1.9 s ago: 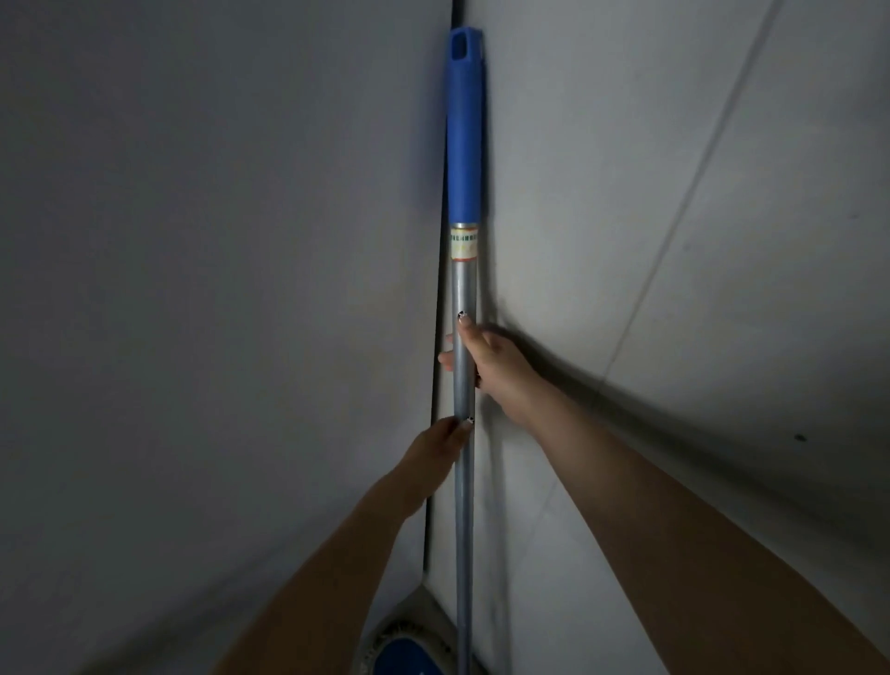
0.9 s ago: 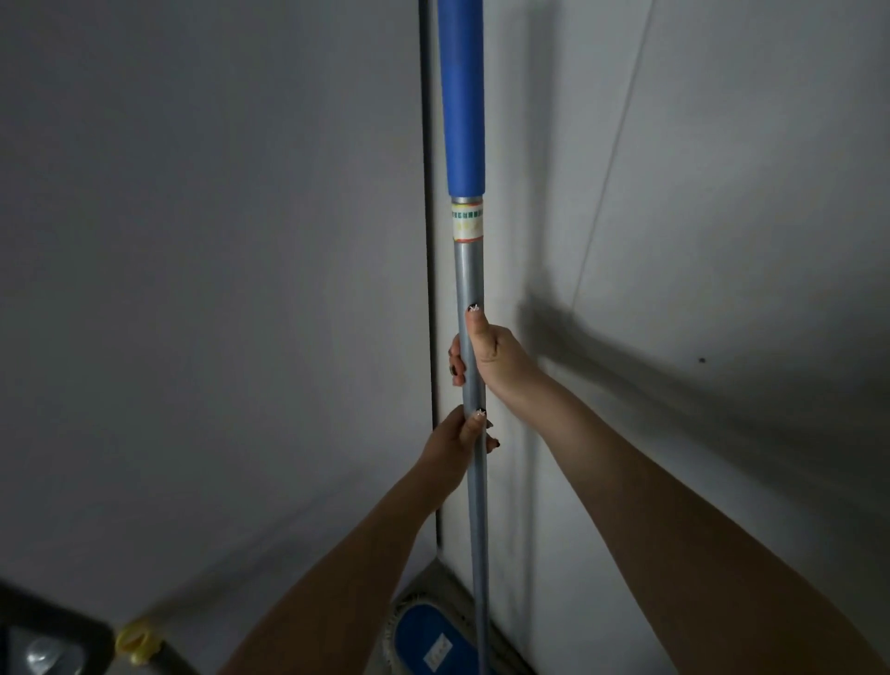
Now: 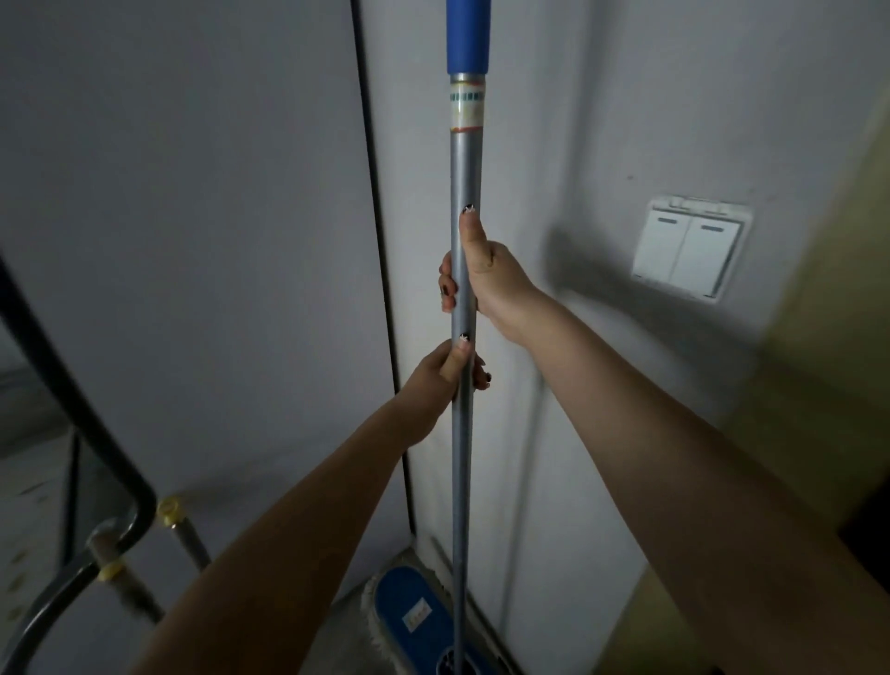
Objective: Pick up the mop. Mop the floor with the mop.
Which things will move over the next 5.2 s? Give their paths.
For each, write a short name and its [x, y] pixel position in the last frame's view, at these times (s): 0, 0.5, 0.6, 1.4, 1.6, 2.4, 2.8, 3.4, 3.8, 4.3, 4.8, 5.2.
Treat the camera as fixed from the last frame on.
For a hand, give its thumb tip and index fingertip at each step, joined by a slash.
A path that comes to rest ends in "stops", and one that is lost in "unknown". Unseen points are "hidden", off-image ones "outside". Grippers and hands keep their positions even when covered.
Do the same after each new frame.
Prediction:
blue flat mop with silver pole: [463, 397] [495, 515] [498, 568] hidden hidden hidden hidden hidden hidden hidden hidden hidden
left hand: [466, 339]/[483, 370] [483, 405]/[520, 439] [489, 441]/[525, 485] unknown
right hand: [460, 206]/[446, 276] [470, 222]/[452, 334] [474, 247]/[456, 371] unknown

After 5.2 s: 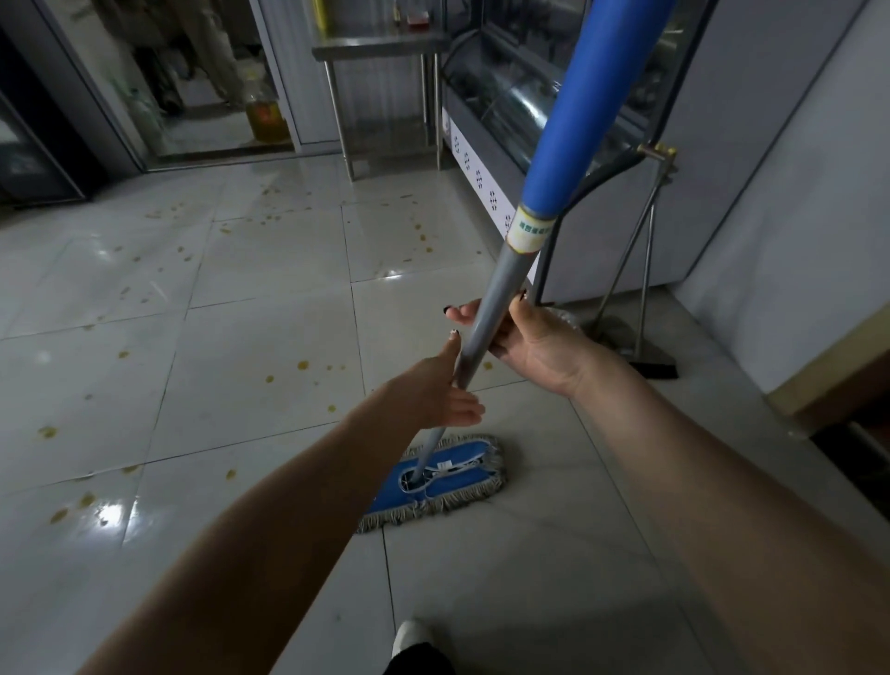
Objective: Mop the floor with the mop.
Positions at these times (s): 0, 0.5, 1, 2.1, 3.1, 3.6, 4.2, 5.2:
blue flat mop with silver pole: [463, 373] [478, 392] [501, 490] [561, 668] [457, 488] [415, 374] [436, 390] [558, 513]
left hand: [462, 339]/[472, 388] [483, 385]/[482, 397] [510, 476]/[503, 480] [582, 639]/[577, 652] [485, 495]/[481, 504] [438, 387]/[430, 395] [449, 392]/[450, 405] [577, 513]/[566, 520]
right hand: [505, 305]/[460, 318] [510, 331]/[487, 347] [524, 479]/[522, 490] outside [467, 512]/[474, 541] [415, 391]/[419, 400] [446, 406]/[449, 425] [586, 552]/[603, 585]

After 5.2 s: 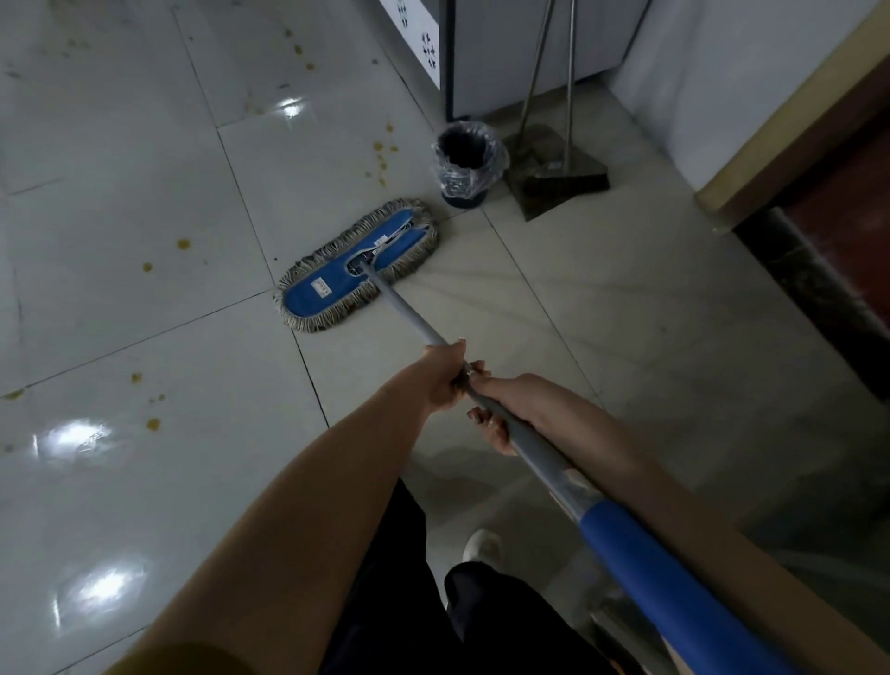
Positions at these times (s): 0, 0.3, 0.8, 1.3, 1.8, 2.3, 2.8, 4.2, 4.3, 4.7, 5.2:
blue flat mop with silver pole: [438, 344] [414, 310] [333, 185] [307, 90] [306, 6] outside outside outside outside outside outside
left hand: [467, 340]/[461, 350] [443, 311]/[436, 324] [367, 200]/[367, 216] [341, 109]/[344, 129] [329, 23]/[325, 31] outside outside outside outside outside outside
right hand: [462, 379]/[476, 410] [431, 340]/[439, 365] [336, 200]/[333, 215] [308, 99]/[304, 104] [310, 17]/[312, 20] outside outside outside outside outside outside

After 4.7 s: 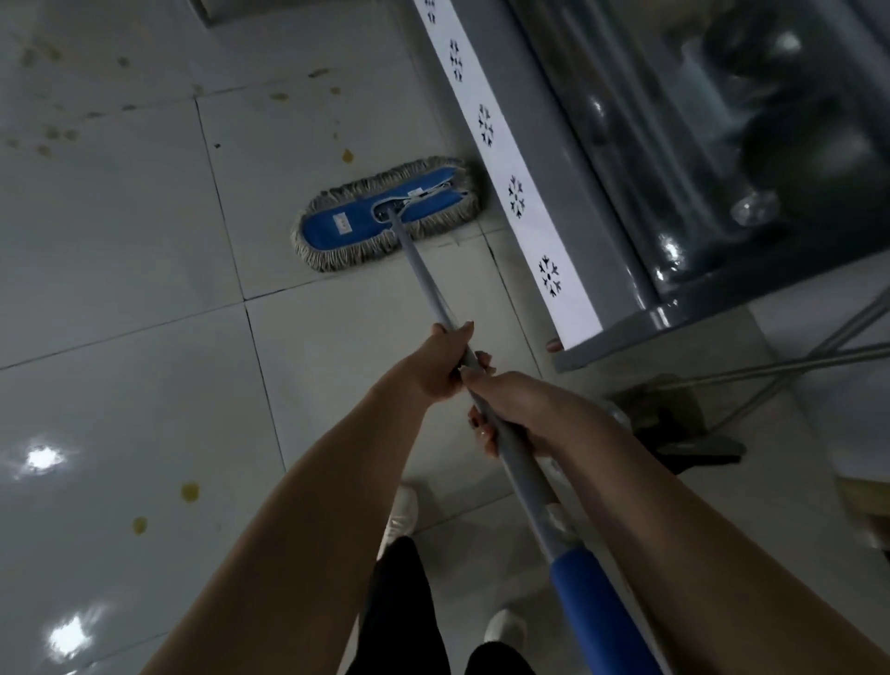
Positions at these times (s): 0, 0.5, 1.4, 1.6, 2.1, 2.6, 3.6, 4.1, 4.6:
blue flat mop with silver pole: [449, 324] [383, 187] outside outside outside outside outside [309, 24] [385, 62]
left hand: [472, 324]/[463, 335] [411, 195]/[407, 208] outside outside outside outside outside [340, 39]/[349, 59] [407, 79]/[416, 95]
right hand: [456, 376]/[466, 405] [386, 219]/[395, 248] outside outside outside outside outside [327, 57]/[343, 49] [416, 85]/[439, 76]

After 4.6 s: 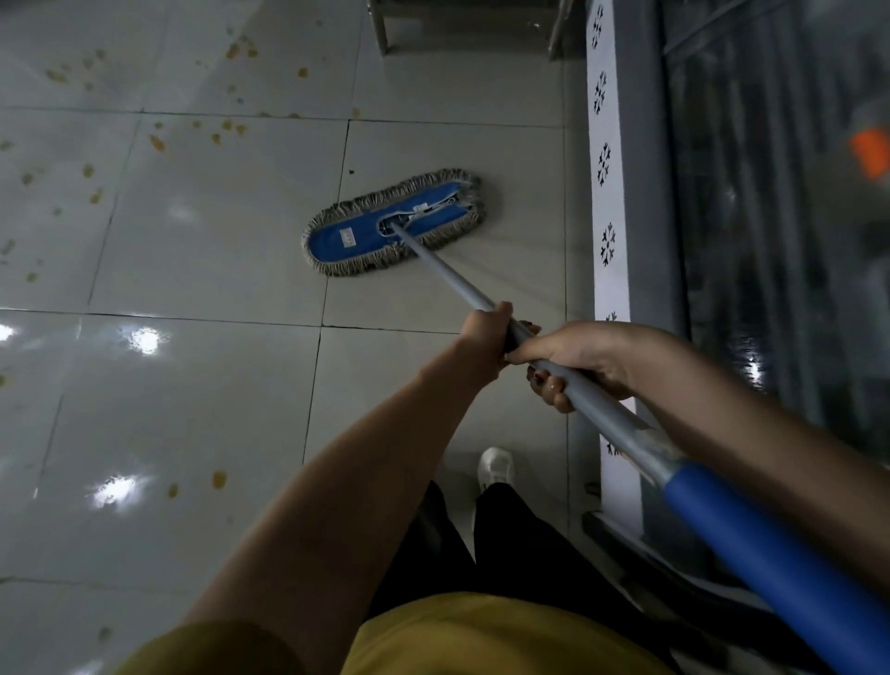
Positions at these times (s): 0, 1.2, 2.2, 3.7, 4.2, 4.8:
blue flat mop with silver pole: [485, 306] [408, 119] outside outside outside outside
left hand: [507, 307]/[512, 321] [437, 130]/[440, 145] outside outside outside outside
right hand: [500, 365]/[525, 375] [419, 139]/[446, 148] outside outside outside outside

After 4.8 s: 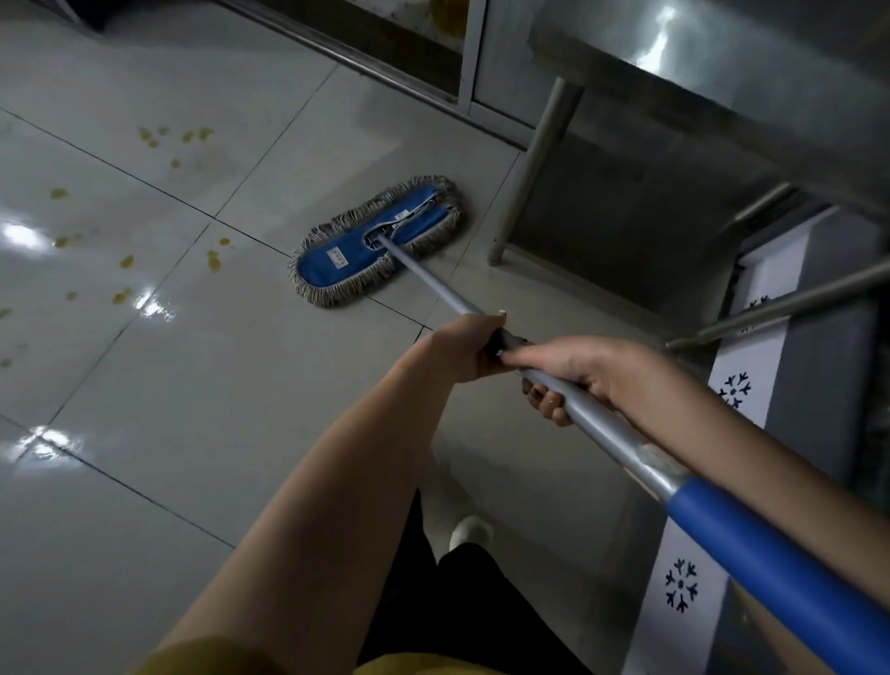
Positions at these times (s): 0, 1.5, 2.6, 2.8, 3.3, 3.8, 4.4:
blue flat mop with silver pole: [469, 312] [346, 99] [505, 317] [480, 315] [341, 252] [231, 167] [150, 24]
left hand: [504, 318]/[514, 339] [375, 124]/[371, 121] [510, 308]/[515, 312] [489, 304]/[491, 308] [373, 245]/[378, 254] [275, 160]/[286, 174] [188, 26]/[200, 50]
right hand: [490, 363]/[527, 390] [347, 134]/[366, 128] [574, 366]/[604, 357] [545, 360]/[577, 352] [390, 292]/[408, 285] [265, 196]/[277, 184] [188, 40]/[192, 20]

